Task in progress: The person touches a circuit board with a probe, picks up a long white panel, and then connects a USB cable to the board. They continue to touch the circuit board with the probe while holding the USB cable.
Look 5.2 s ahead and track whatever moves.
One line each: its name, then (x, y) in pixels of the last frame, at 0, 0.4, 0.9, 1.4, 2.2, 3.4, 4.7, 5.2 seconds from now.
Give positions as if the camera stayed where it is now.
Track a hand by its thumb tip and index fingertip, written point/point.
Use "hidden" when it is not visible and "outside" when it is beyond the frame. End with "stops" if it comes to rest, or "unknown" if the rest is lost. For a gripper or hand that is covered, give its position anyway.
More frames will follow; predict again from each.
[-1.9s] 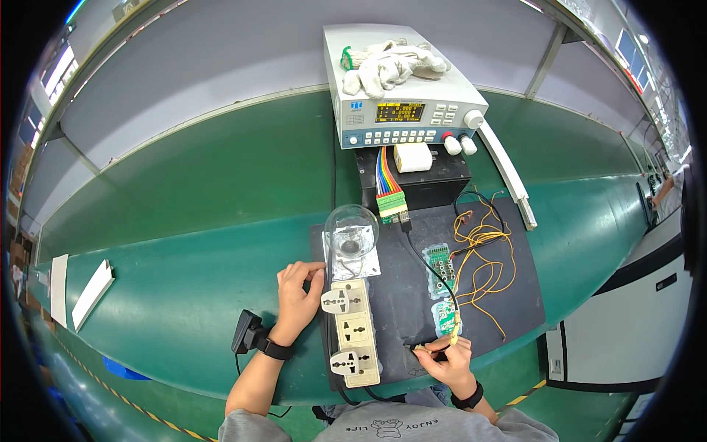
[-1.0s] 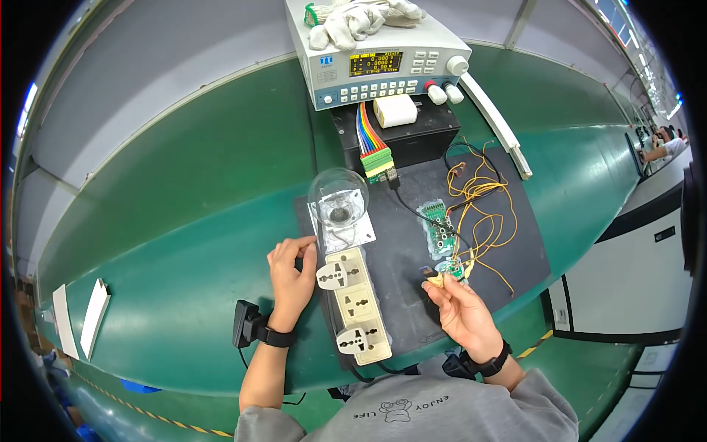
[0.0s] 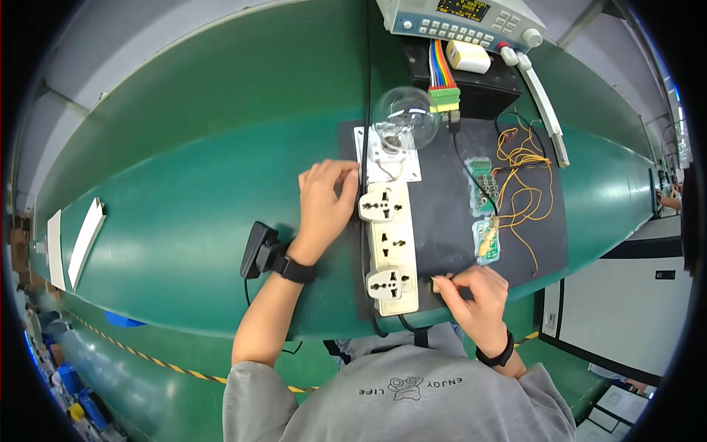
black USB cable with yellow-taped plug: (437, 284) (430, 284) (424, 286) (450, 269) (437, 270) stops
right hand: (437, 278)/(456, 288) (427, 284)/(438, 280) (420, 285)/(429, 283) (459, 264)/(468, 268) (446, 267)/(460, 283) (430, 277)/(447, 286) (436, 276)/(449, 285) (436, 275)/(449, 285)

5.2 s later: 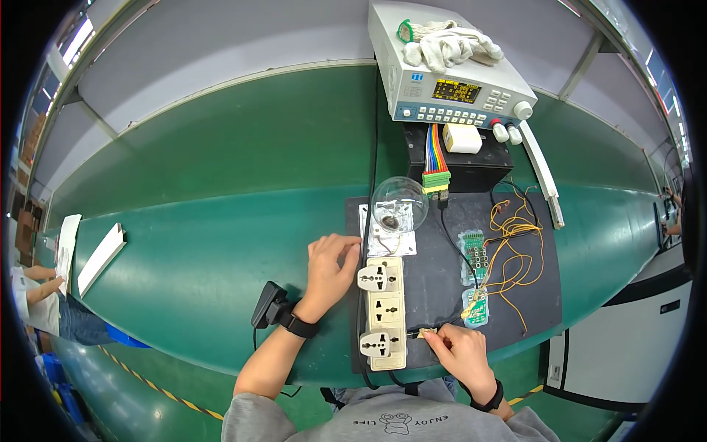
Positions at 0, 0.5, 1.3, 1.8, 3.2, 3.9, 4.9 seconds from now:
left hand: (357, 248)/(358, 243) (357, 247)/(359, 243) (348, 238)/(350, 233) (345, 240)/(348, 235) (348, 242)/(349, 238) (355, 246)/(357, 242) (368, 239)/(370, 237)
right hand: (427, 334)/(440, 343) (427, 334)/(441, 343) (437, 329)/(446, 341) (577, 309)/(548, 340) (546, 253)/(533, 283) (513, 262)/(510, 286) (501, 257)/(503, 268)

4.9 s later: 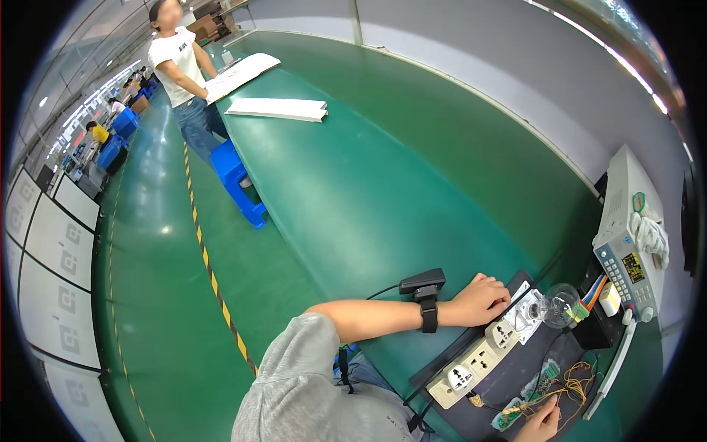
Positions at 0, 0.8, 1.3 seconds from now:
left hand: (503, 306)/(504, 306) (491, 300)/(493, 297) (488, 298)/(490, 296)
right hand: (556, 395)/(546, 406) (543, 395)/(532, 410) (540, 395)/(531, 408)

